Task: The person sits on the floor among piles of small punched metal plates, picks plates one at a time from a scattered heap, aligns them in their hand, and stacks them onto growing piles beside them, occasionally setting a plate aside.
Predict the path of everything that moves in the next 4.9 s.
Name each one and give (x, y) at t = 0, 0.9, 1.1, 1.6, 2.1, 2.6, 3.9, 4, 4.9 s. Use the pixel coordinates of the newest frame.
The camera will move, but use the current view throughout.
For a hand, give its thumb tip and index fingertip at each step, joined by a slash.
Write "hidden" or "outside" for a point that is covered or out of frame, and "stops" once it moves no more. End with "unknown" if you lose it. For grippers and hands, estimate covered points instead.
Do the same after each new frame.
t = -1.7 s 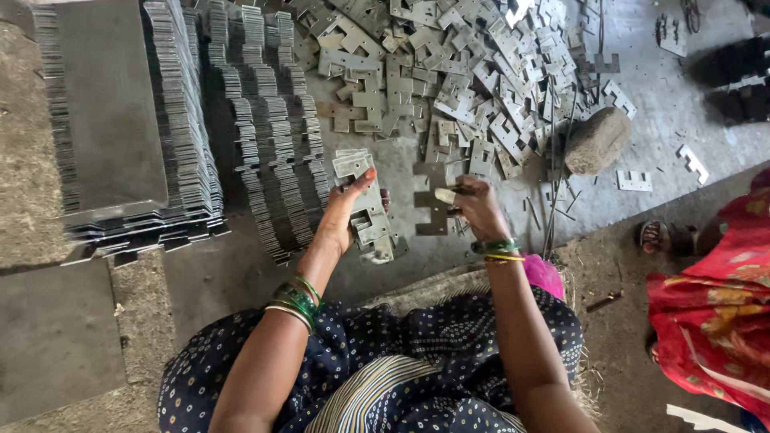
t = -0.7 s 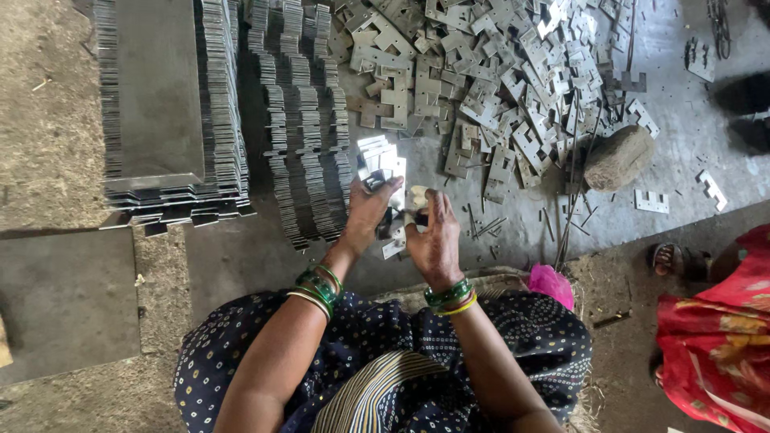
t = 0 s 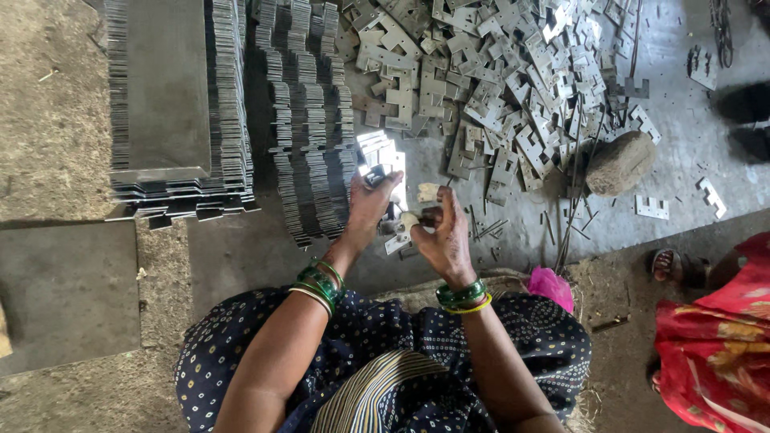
first bunch of notched metal plates: (385, 183) (386, 184) (386, 184) (386, 181) (382, 177) (383, 172) (360, 172) (360, 171) (356, 205)
left hand: (399, 174)/(390, 165) (403, 170)/(396, 156) (402, 171)/(393, 154) (397, 171)/(391, 165) (397, 170)/(387, 166) (401, 170)/(390, 158) (375, 172)/(359, 152) (376, 174)/(362, 156) (363, 183)/(366, 183)
right hand: (415, 224)/(432, 195) (410, 225)/(425, 196) (416, 234)/(429, 207) (424, 227)/(426, 210) (404, 230)/(406, 215) (471, 212)/(472, 199) (375, 219)/(391, 208) (387, 209)/(399, 204) (506, 160)/(519, 140)

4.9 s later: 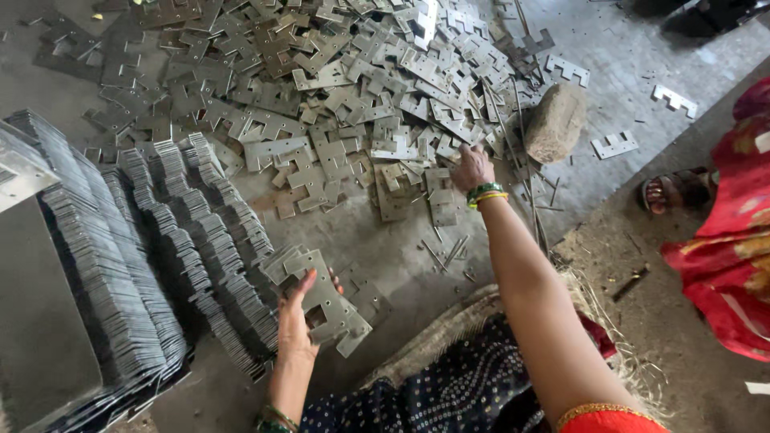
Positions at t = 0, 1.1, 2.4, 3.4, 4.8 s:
first bunch of notched metal plates: (315, 295) (338, 284) (335, 290) (327, 288) (315, 277)
single notched metal plate: (442, 198) (442, 198) (434, 217) (448, 244) (369, 252)
left hand: (310, 273)/(317, 268) (297, 266)/(328, 257) (308, 260)/(337, 260) (307, 260)/(330, 259) (283, 251)/(311, 243)
right hand: (451, 169)/(455, 145) (445, 211)/(440, 191) (441, 214)/(446, 203) (474, 238)/(477, 230) (368, 267)/(380, 242)

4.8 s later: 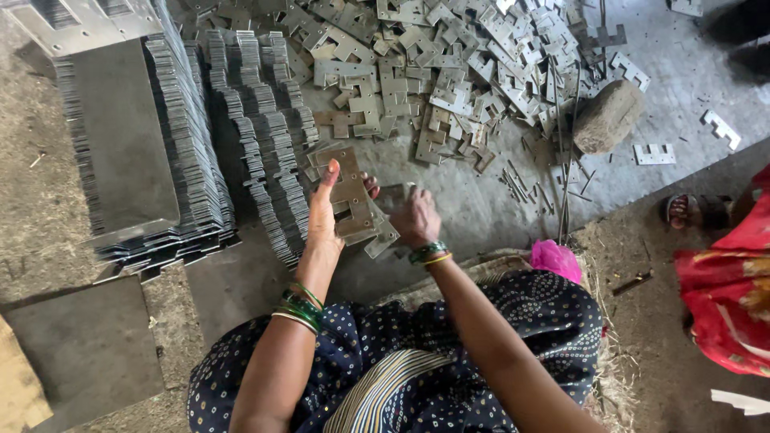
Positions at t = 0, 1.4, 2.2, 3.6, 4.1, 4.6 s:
first bunch of notched metal plates: (351, 198) (422, 225) (432, 227) (413, 228) (328, 142) (109, 71)
left hand: (331, 165)/(353, 168) (420, 221)/(401, 203) (391, 201)/(394, 187) (360, 190)/(338, 170) (228, 185)/(196, 195) (246, 192)/(219, 199)
right hand: (392, 211)/(408, 190) (421, 238)/(420, 210) (419, 237)/(423, 208) (428, 232)/(427, 209) (374, 139)/(359, 124) (218, 83)/(176, 27)

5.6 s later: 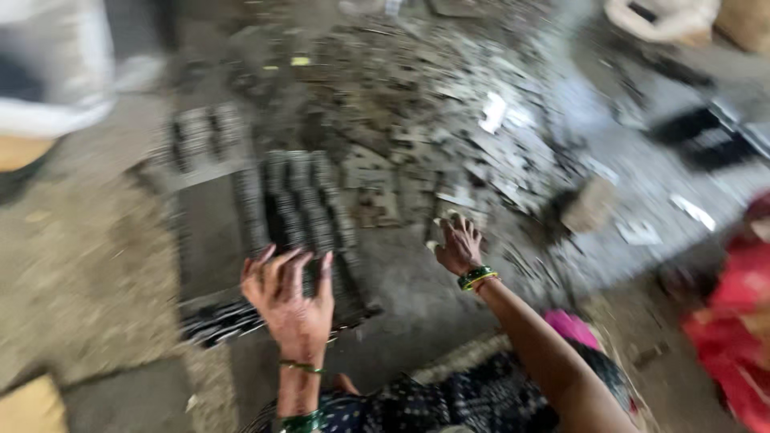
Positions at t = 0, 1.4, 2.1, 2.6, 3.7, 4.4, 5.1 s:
long thin metal rod: hidden (573, 203) (504, 271) (451, 166) (429, 226) (443, 261) (552, 215)
left hand: (328, 257)/(308, 256) (368, 269)/(361, 264) (384, 269)/(375, 263) (381, 274)/(372, 266) (378, 272)/(367, 268) (361, 258)/(353, 255) (381, 271)/(374, 268)
right hand: (434, 247)/(439, 219) (537, 265)/(554, 254) (468, 344)/(486, 322) (442, 229)/(450, 210) (454, 267)/(455, 250) (520, 296)/(509, 286) (547, 278)/(565, 259)

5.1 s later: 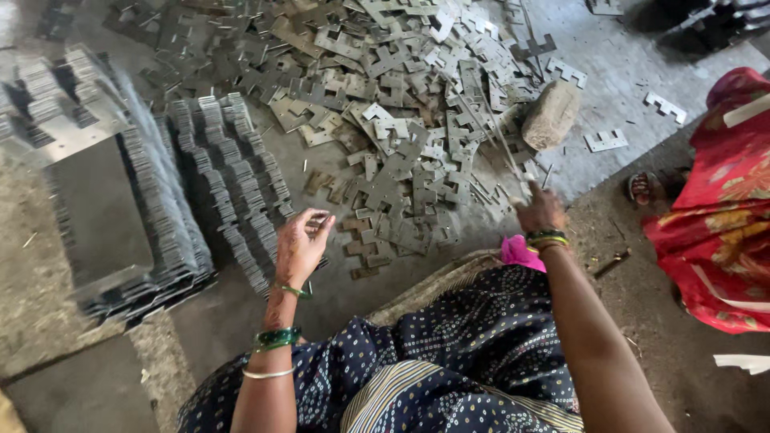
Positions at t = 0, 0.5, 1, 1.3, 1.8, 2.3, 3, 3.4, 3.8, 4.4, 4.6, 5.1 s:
second bunch of notched metal plates: hidden hidden (346, 234) (329, 237) (300, 226) (305, 231) (324, 240) (333, 236) stops
long thin metal rod: (499, 135) (481, 149) stops
left hand: (333, 218)/(327, 216) (347, 230)/(346, 228) (320, 213)/(341, 222) (330, 228)/(332, 225) (306, 211)/(299, 205) (302, 231)/(308, 209) (321, 205)/(316, 203) (331, 221)/(332, 212) (315, 204)/(336, 209) (318, 204)/(324, 208) (304, 204)/(311, 202) (325, 212)/(322, 204)
right hand: (512, 200)/(530, 178) (459, 185)/(474, 180) (402, 213)/(396, 197) (404, 193)/(405, 189) (381, 194)/(384, 192) (387, 189)/(376, 169) (387, 195)/(385, 183) (404, 245)/(408, 226) (395, 228)/(398, 207) (418, 212)/(421, 208) (400, 207)/(403, 198) (432, 186)/(439, 179)

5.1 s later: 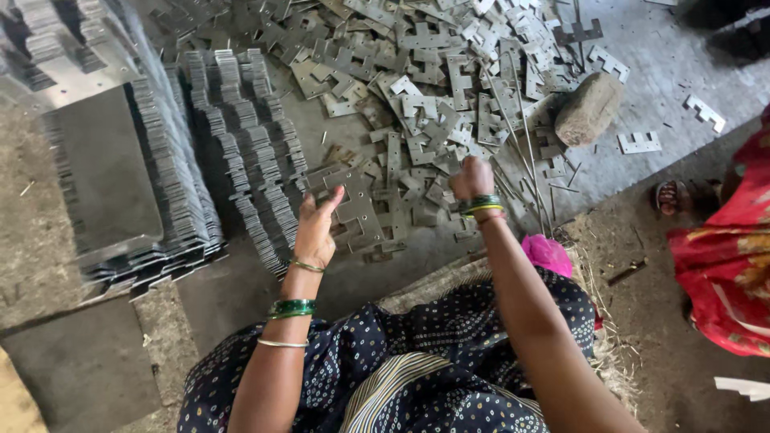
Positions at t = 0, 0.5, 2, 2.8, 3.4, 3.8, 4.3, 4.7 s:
second bunch of notched metal plates: (346, 210) (351, 212) (339, 206) (340, 205) (325, 205) (324, 210) (336, 215) (333, 215)
left hand: (340, 189)/(336, 179) (345, 184)/(340, 179) (301, 168)/(348, 172) (305, 181)/(313, 183) (315, 179)/(323, 176) (303, 180)/(323, 177) (310, 181)/(335, 185) (313, 183)/(337, 192)
right hand: (450, 171)/(457, 164) (390, 212)/(412, 193) (398, 203)/(397, 175) (417, 143)/(418, 136) (408, 187)/(414, 182) (407, 145)/(429, 130) (403, 154)/(396, 131) (419, 127)/(415, 99)

